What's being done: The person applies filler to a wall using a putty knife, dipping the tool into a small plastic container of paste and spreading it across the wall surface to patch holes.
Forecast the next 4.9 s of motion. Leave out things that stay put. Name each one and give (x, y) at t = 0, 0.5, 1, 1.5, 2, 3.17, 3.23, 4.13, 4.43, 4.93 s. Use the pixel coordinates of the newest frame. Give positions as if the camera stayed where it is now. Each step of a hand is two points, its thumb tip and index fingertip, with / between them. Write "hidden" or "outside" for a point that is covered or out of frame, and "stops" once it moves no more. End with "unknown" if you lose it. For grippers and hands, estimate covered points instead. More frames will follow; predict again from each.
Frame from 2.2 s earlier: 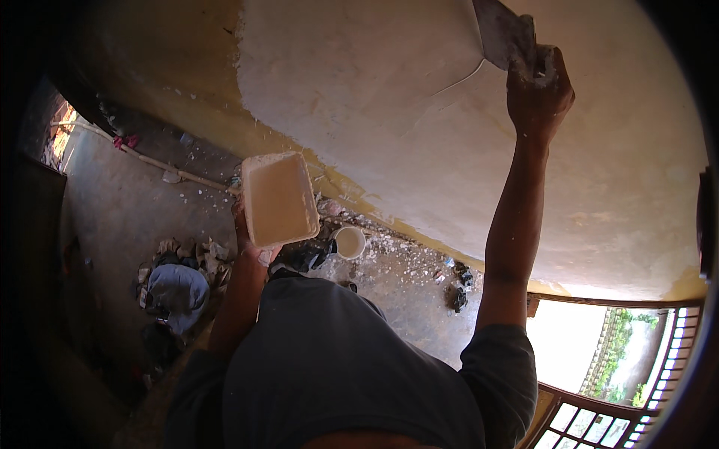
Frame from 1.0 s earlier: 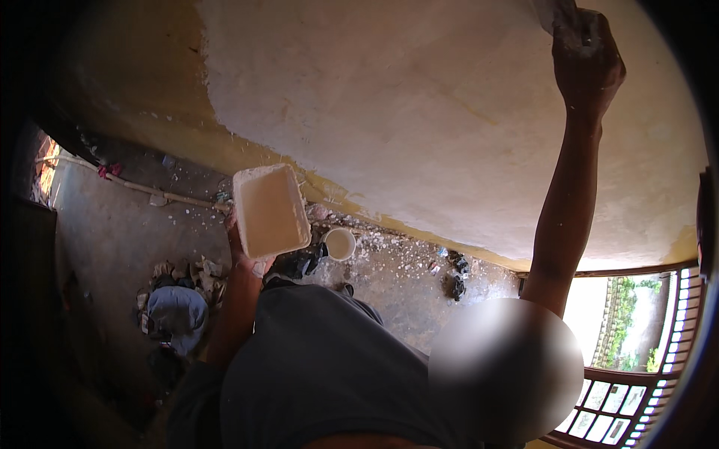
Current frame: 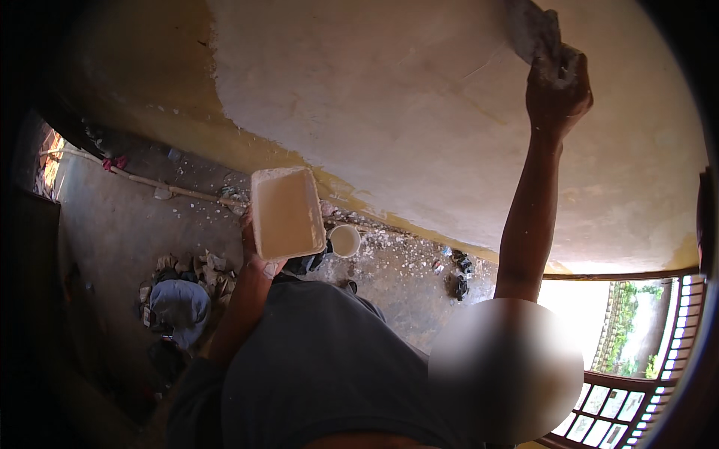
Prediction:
wide metal putty knife: (535, 34) (410, 75) (357, 131) (467, 30) (379, 138) (480, 157) (469, 157) (500, 95) (494, 111) (397, 157)
rectangular plastic tub of filler: (288, 213) (283, 217) (282, 217) (286, 218) (286, 217) (293, 216) (295, 216) (300, 215) (303, 215) hidden
left hand: (249, 211)/(275, 194) (245, 212)/(271, 202) (247, 213)/(271, 199) (246, 217)/(271, 202) (250, 210)/(274, 196) (257, 208)/(282, 196) (259, 208)/(285, 196) (266, 206)/(291, 196) (269, 205)/(295, 194) unknown
right hand: (531, 50)/(547, 49) (420, 94)/(428, 105) (375, 140)/(372, 135) (471, 45)/(480, 50) (388, 149)/(385, 139) (482, 167)/(484, 170) (464, 169)/(468, 172) (501, 112)/(510, 114) (503, 131)/(509, 135) (410, 167)/(408, 161)

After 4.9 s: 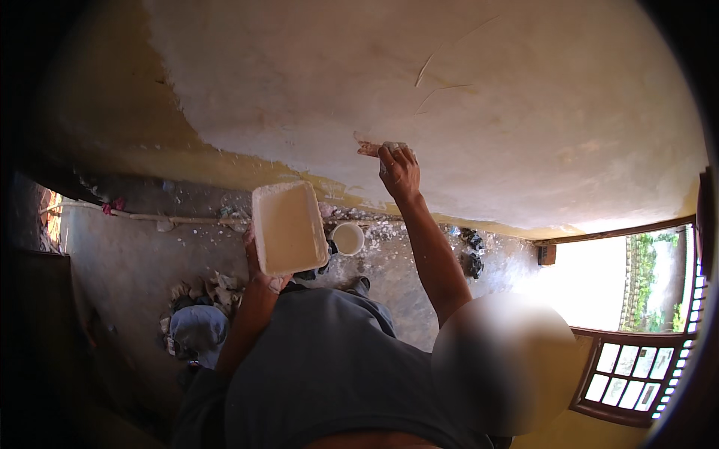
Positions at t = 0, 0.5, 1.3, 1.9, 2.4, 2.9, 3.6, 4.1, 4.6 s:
wide metal putty knife: (372, 149) (443, 86) (478, 103) (445, 117) (566, 57) (498, 45) (474, 20) (416, 68) (502, 16)
right hand: (388, 157)/(384, 150) (452, 92)/(458, 89) (481, 118)/(490, 128) (455, 122)/(462, 122) (559, 76)/(571, 79) (515, 56)/(529, 62) (482, 37)/(489, 32) (440, 80)/(437, 69) (526, 38)/(538, 27)

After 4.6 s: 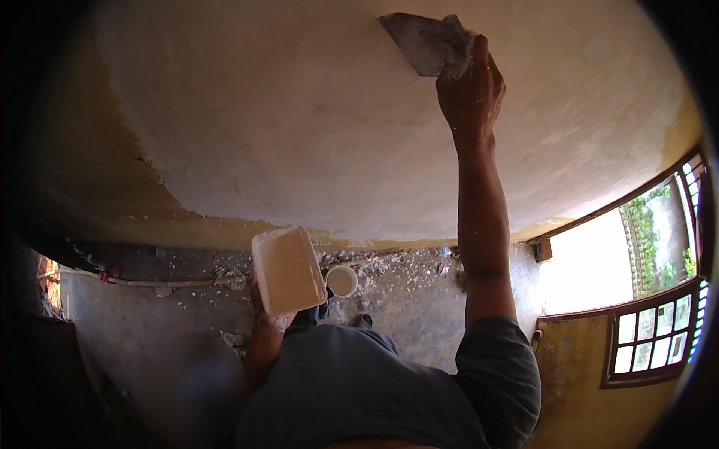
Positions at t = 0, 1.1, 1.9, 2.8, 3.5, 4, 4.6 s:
wide metal putty knife: (429, 44) (446, 78) (447, 32) (407, 80) (444, 118) (550, 65) outside
rectangular plastic tub of filler: (289, 271) (294, 273) (297, 275) (307, 275) (312, 275) (318, 273) (303, 272)
left hand: (264, 260)/(286, 243) (267, 264)/(292, 246) (271, 261)/(295, 245) (280, 265)/(304, 248) (282, 269)/(305, 252) (289, 261)/(316, 246) (273, 262)/(299, 246)
right hand: (456, 59)/(465, 45) (466, 87)/(475, 77) (464, 33)/(470, 29) (425, 93)/(433, 80) (457, 127)/(465, 120) (561, 76)/(572, 74) outside

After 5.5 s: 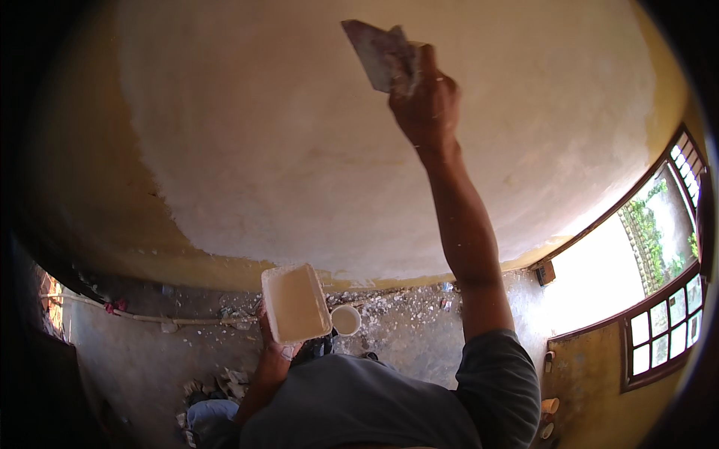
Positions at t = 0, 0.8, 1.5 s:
wide metal putty knife: (382, 57) (502, 168) (310, 244)
rectangular plastic tub of filler: (297, 303) (313, 302) (290, 320)
left hand: (266, 295)/(288, 281) (287, 296)/(309, 283) (259, 323)/(276, 309)
right hand: (391, 64)/(409, 51) (510, 179)/(514, 175) (321, 252)/(316, 248)

